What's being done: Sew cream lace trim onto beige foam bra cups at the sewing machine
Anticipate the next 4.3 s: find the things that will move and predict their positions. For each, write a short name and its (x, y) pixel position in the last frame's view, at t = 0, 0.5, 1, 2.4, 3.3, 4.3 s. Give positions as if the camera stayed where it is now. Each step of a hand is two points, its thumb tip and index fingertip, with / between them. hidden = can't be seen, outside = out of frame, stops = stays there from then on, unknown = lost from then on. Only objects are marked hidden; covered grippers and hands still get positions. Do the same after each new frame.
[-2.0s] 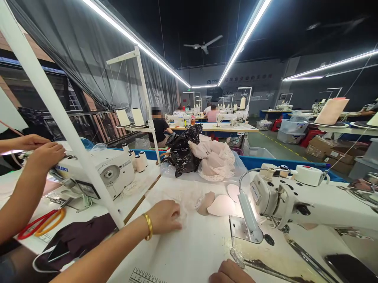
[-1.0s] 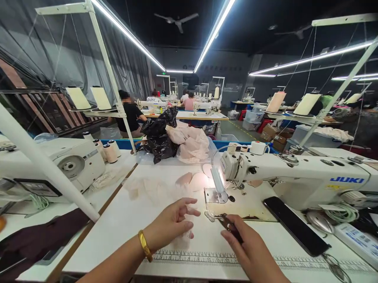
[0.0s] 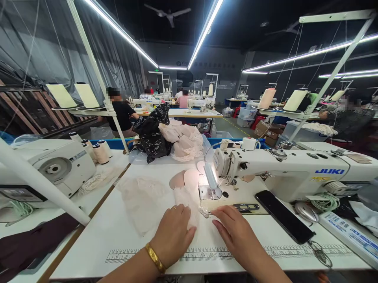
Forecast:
cream lace piece: (188, 206) (187, 226) (189, 235) (192, 223) (190, 223) (196, 233)
beige foam bra cup: (177, 180) (177, 180) (177, 180) (173, 177) (162, 170) (162, 170)
beige foam bra cup: (191, 178) (191, 178) (191, 178) (191, 178) (188, 169) (191, 209)
left hand: (192, 226)/(189, 223) (179, 213)/(179, 210) (189, 209)/(177, 218) (164, 177)/(166, 177) (180, 174)/(186, 175) (184, 200)/(184, 199)
right hand: (218, 219)/(211, 213) (196, 213)/(190, 218) (206, 211)/(205, 221) (205, 206)/(204, 210) (204, 203)/(203, 210) (205, 205)/(207, 213)

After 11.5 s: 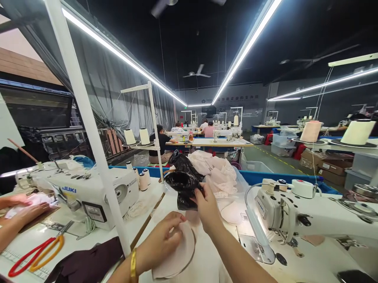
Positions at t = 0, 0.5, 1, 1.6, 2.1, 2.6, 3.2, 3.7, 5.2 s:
cream lace piece: hidden hidden hidden hidden outside outside outside (243, 282) (246, 279)
black plastic bag: (184, 187) (182, 151) (190, 155) (192, 158) (192, 162) stops
beige foam bra cup: hidden hidden hidden (189, 171) (207, 216) (213, 228) (212, 222) (212, 226) (216, 228)
right hand: (197, 188)/(194, 187) (187, 153)/(193, 145) (194, 175)/(195, 166) (201, 172)/(202, 169) (237, 257)/(227, 239) (273, 276)/(266, 271) (272, 272)/(271, 274) (270, 275)/(261, 264) (273, 271)/(264, 265)

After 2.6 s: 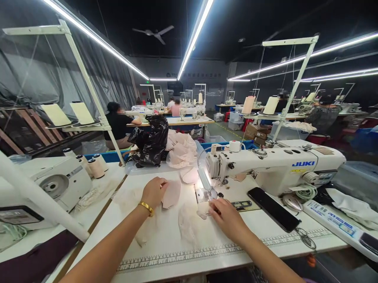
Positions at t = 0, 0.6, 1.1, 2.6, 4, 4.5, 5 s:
cream lace piece: (193, 222) (195, 222) (192, 221) (194, 218) (204, 212) (204, 206) (206, 206)
beige foam bra cup: (171, 193) (169, 189) (171, 192) (175, 193) (205, 203) (204, 200) (207, 199)
left hand: (167, 183)/(168, 186) (157, 191)/(153, 194) (172, 187)/(168, 181) (169, 188)/(168, 190) (200, 211)/(200, 209) (199, 206)/(197, 209) (203, 202)/(203, 208)
right hand: (212, 209)/(209, 208) (211, 207)/(211, 208) (210, 209)/(206, 205) (212, 206)/(207, 205) (218, 219)/(210, 208) (215, 202)/(208, 207) (218, 206)/(210, 210)

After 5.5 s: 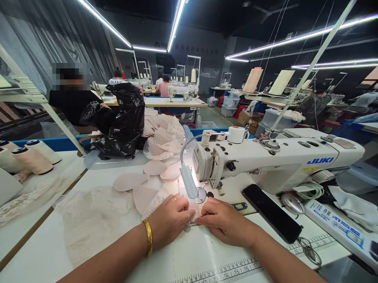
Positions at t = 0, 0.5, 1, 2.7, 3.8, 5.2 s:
cream lace piece: (191, 219) (170, 188) (167, 189) (163, 259) (197, 246) (198, 231)
beige foam bra cup: (194, 209) (193, 202) (194, 200) (187, 259) (197, 214) (195, 209)
left hand: (188, 214)/(190, 221) (190, 204)/(192, 209) (191, 200)/(192, 206) (173, 233)/(180, 230) (178, 229)/(192, 236) unknown
right hand: (208, 219)/(197, 225) (208, 208)/(196, 206) (208, 205)/(198, 204) unknown

